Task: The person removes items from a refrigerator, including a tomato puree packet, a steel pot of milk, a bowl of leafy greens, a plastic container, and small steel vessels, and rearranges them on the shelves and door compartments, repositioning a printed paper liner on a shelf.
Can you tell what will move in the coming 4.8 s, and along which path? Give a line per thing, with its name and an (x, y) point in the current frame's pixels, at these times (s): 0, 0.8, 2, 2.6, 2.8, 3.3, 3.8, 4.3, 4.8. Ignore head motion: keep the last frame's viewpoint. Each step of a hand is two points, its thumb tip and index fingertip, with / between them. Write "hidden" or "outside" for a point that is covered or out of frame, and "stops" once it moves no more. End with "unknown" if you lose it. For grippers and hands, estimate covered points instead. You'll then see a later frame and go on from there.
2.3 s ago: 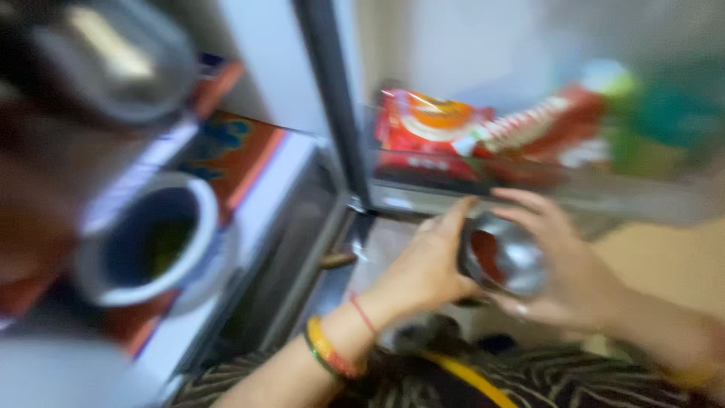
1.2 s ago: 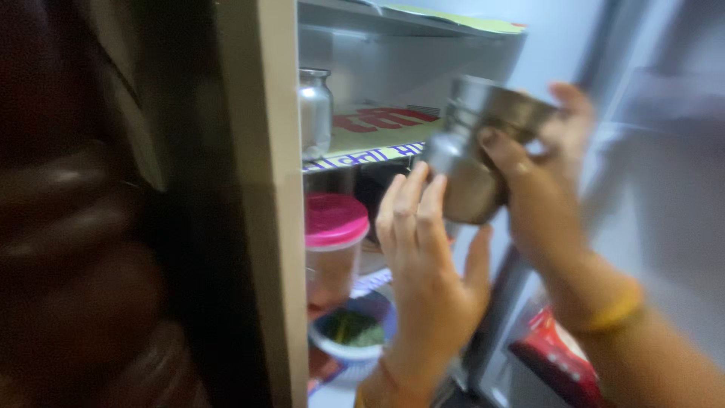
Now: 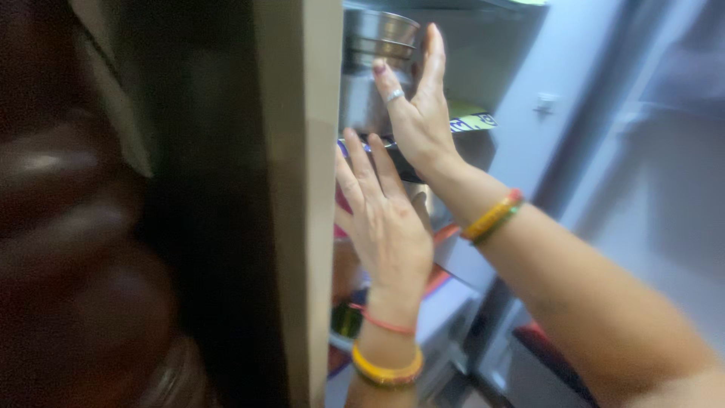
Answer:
left hand: (416, 191)/(371, 136) (511, 230)/(483, 161) outside outside outside outside outside outside (621, 391)/(615, 357)
right hand: (381, 69)/(436, 22) (534, 268)/(615, 180) outside outside outside outside outside outside outside

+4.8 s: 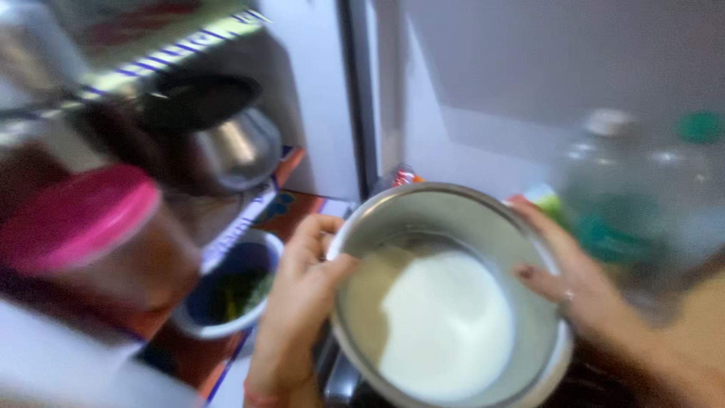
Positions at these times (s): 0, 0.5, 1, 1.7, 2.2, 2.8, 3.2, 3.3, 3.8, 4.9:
wide steel pot of milk: (451, 300) (373, 275) (330, 184) outside outside outside hidden hidden outside outside
left hand: (354, 261)/(354, 233) (289, 251)/(284, 222) (51, 190)/(101, 150) (161, 103)/(5, 16) (172, 109)/(25, 19) (128, 143)/outside unknown
right hand: (520, 275)/(523, 218) (454, 319)/(455, 243) (421, 201)/(456, 146) outside outside outside unknown

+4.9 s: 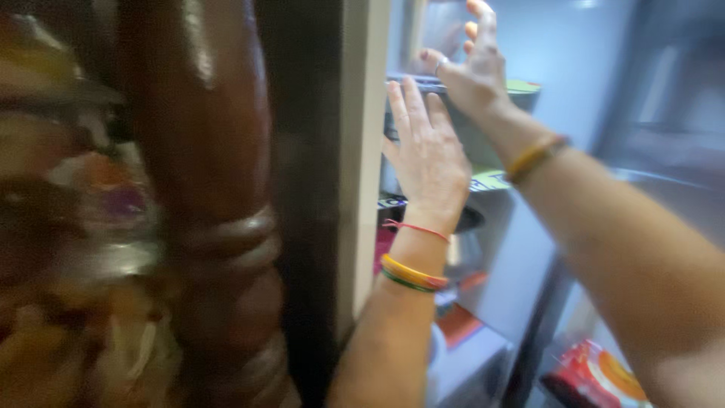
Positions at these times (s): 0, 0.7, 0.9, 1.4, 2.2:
left hand: (444, 136)/(425, 90) (484, 247)/(468, 199) (498, 296)/(485, 259) (523, 362)/(532, 323) (526, 365)/(540, 325)
right hand: (423, 50)/outside (521, 297)/(531, 251) (518, 327)/(524, 281) (550, 397)/(556, 345) (551, 403)/(563, 352)

